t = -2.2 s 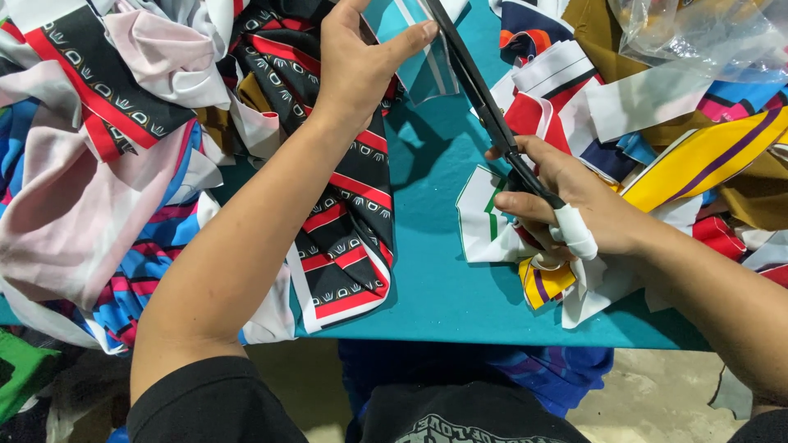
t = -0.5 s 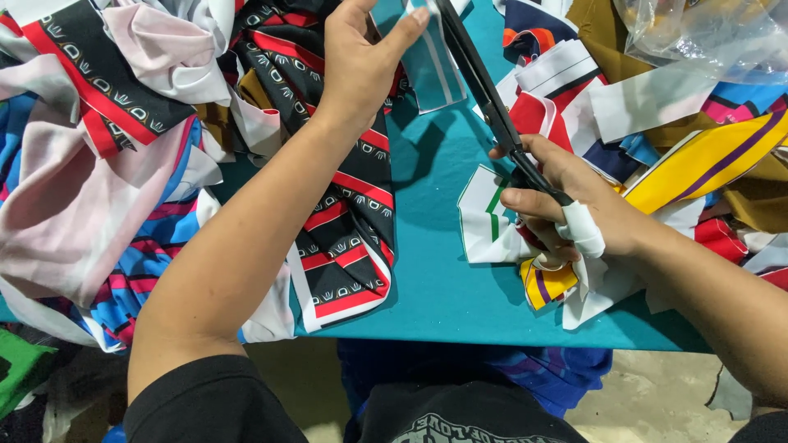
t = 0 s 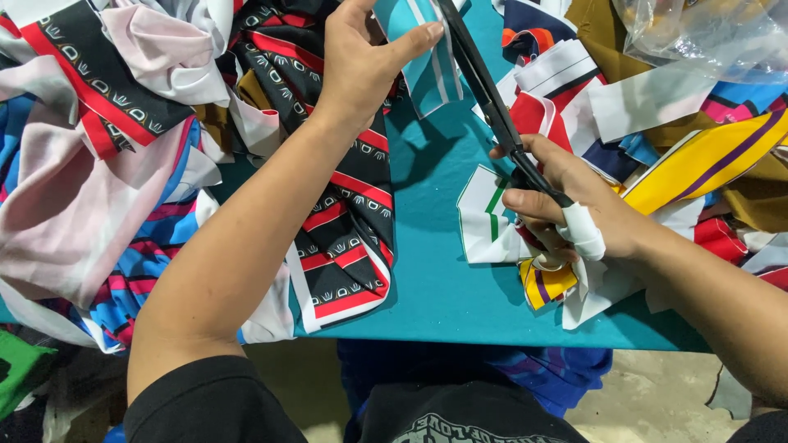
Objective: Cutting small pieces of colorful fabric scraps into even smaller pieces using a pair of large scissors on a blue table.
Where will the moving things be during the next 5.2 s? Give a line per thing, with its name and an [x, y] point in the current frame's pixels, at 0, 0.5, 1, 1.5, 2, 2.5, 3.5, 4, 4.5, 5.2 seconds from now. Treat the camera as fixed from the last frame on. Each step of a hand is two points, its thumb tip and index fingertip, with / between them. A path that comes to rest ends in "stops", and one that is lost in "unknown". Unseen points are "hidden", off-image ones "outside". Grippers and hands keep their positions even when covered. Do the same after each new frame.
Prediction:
left hand: [427, 33]/outside [415, 20]/outside [424, 31]/outside [417, 21]/outside [423, 32]/outside [427, 34]/outside [420, 24]/outside [431, 38]/outside [433, 39]/outside [426, 35]/outside

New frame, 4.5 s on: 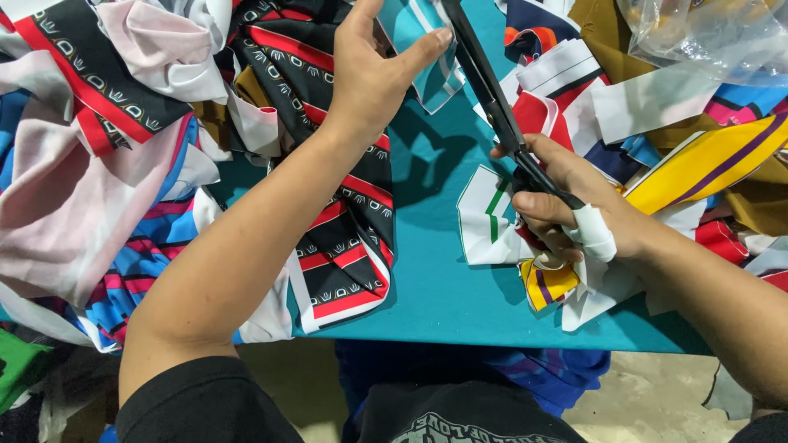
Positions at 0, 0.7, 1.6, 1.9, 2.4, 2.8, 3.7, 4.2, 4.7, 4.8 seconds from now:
large black scissors: [504, 123] [502, 127] [500, 125] [534, 97] [548, 65] [609, 81] [625, 52] [471, 26] [471, 64] [469, 67]
light blue fabric piece with white stripes: [427, 52] [428, 59] [412, 47] [427, 56] [441, 57] [430, 56] [426, 54] [429, 64] [439, 84] [438, 79]
left hand: [435, 38]/outside [427, 34]/outside outside/[379, 4] [385, 11]/[415, 6] [425, 57]/[445, 64] [408, 18]/[421, 1] [422, 35]/outside [417, 51]/[453, 40] [436, 70]/[464, 73] [434, 69]/[458, 67]
right hand: [519, 199]/[492, 162] [505, 204]/[492, 153] [548, 193]/[490, 160] [524, 197]/[542, 108] [541, 169]/[578, 63] [613, 196]/[644, 81] [605, 181]/[632, 46] [478, 119]/[454, 26] [453, 147]/[443, 28] [464, 154]/[445, 44]

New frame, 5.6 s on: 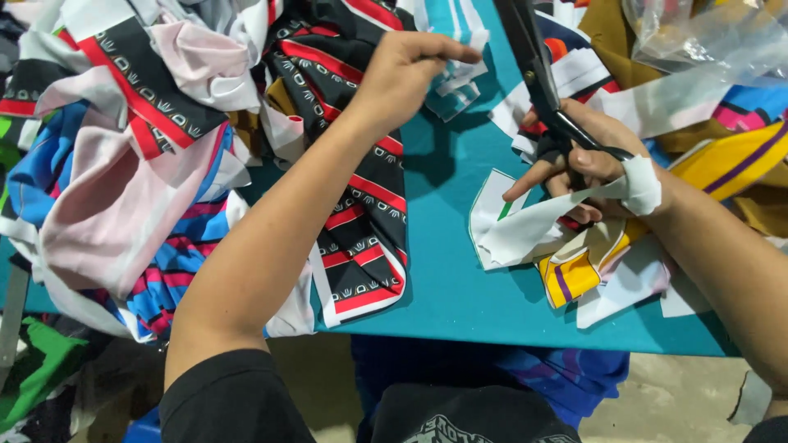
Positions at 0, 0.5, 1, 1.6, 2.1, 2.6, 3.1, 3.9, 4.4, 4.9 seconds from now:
large black scissors: [542, 89] [551, 80] [525, 91] [544, 109] [550, 113] [544, 112] [547, 123] [567, 124] [538, 138] [555, 118]
light blue fabric piece with white stripes: [456, 59] [459, 65] [447, 81] [434, 77] [433, 80] [431, 80] [433, 78] [435, 77] [433, 81] [444, 83]
left hand: [442, 53]/[476, 52] [432, 113]/[474, 136] [440, 54]/[435, 4] [413, 42]/outside [395, 36]/[423, 21] [407, 49]/outside [403, 39]/[409, 5] [409, 36]/[421, 8] [415, 44]/outside [415, 60]/[452, 62]
right hand: [577, 157]/[528, 126] [586, 142]/[536, 116] [563, 169]/[519, 126] [599, 170]/[548, 120] [604, 179]/[551, 130] [596, 173]/[538, 136] [601, 184]/[547, 143] [624, 188]/[563, 153] [604, 191]/[545, 180] [607, 176]/[549, 152]

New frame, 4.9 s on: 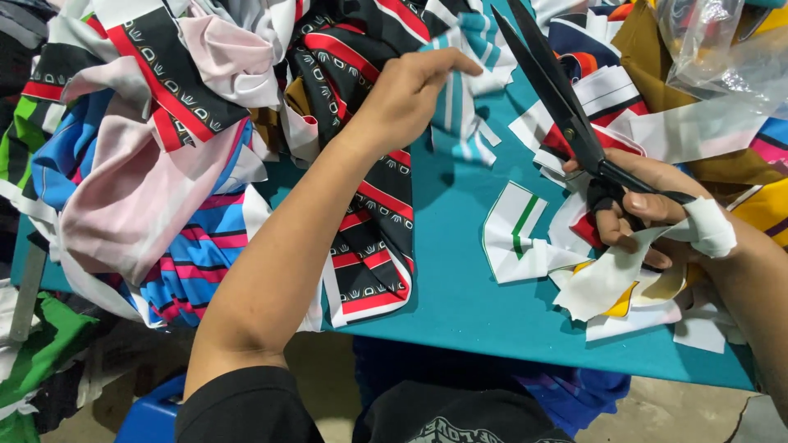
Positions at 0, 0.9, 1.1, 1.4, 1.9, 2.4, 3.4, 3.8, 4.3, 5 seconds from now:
large black scissors: [577, 135] [584, 130] [584, 132] [581, 127] [581, 131] [576, 140] [562, 162] [559, 160] stops
light blue fabric piece with white stripes: [465, 92] [470, 92] [468, 91] [470, 93] [464, 87] [459, 67] [456, 68] [459, 68] [468, 61] [473, 67]
left hand: [438, 68]/[475, 71] [461, 50]/[487, 40] [447, 53]/[473, 84] [453, 76]/[484, 90] [452, 58]/[472, 40] [447, 32]/[455, 6] [457, 48]/[459, 4] [467, 55]/[469, 3] [481, 60]/outside [507, 81]/outside
right hand: [627, 199]/[568, 168] [632, 197]/[570, 160] [634, 194]/[571, 160] [633, 193]/[571, 158] [629, 195]/[571, 161] [623, 208]/[568, 174] [619, 228]/[561, 188] [619, 228]/[556, 192] [590, 232]/[542, 188] [571, 237]/[544, 177]

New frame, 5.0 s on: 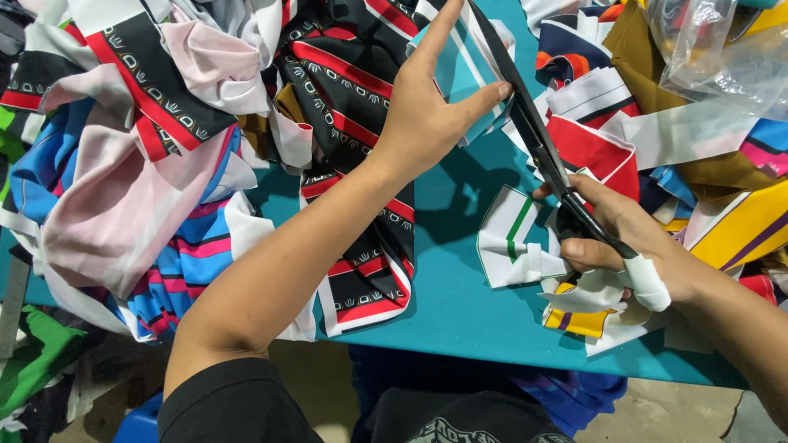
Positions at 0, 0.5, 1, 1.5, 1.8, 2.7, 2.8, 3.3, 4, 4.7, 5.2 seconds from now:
light blue fabric piece with white stripes: [465, 71] [469, 76] [468, 70] [471, 77] [479, 86] [476, 77] [475, 78] [478, 78] [476, 74] [476, 77] [486, 72]
left hand: [499, 85]/[460, 3] [489, 76]/outside [477, 67]/outside [488, 77]/[453, 2] [472, 60]/[456, 2] [484, 79]/[453, 6] [484, 76]/[453, 5] [487, 85]/[456, 8] [491, 89]/[458, 12] [472, 70]/[447, 12] [492, 92]/[459, 15]
right hand: [566, 243]/[538, 181] [551, 246]/[534, 193] [571, 248]/[544, 184] [553, 248]/[539, 194] [550, 248]/[537, 199] [554, 252]/[536, 202] [557, 253]/[537, 200] [545, 250]/[538, 202] [561, 253]/[541, 198] [555, 252]/[539, 203] [566, 249]/[545, 195]

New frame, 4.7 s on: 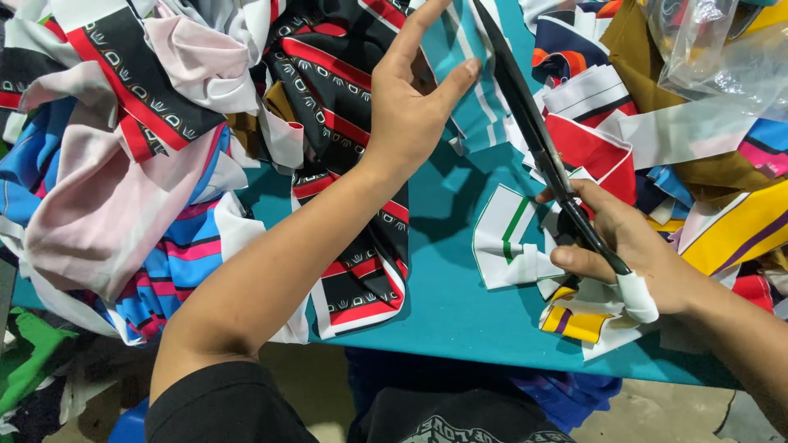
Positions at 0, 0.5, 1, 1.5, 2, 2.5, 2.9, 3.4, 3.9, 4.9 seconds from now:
light blue fabric piece with white stripes: [472, 74] [482, 69] [480, 70] [477, 81] [467, 77] [460, 72] [465, 80] [453, 73] [465, 71] [466, 77]
left hand: [467, 67]/[441, 6] [487, 89]/[453, 9] [488, 89]/[454, 9] [431, 32]/[449, 44] [449, 57]/outside [432, 36]/outside [425, 35]/[440, 5] [448, 47]/outside [475, 69]/outside [469, 65]/[451, 0]
right hand: [551, 253]/[536, 203] [563, 250]/[542, 194] [547, 245]/[539, 198] [558, 253]/[549, 183] [565, 243]/[544, 186] [568, 244]/[544, 186] [567, 247]/[540, 189] [569, 254]/[563, 175] [565, 261]/[544, 191] [558, 259]/[545, 187]

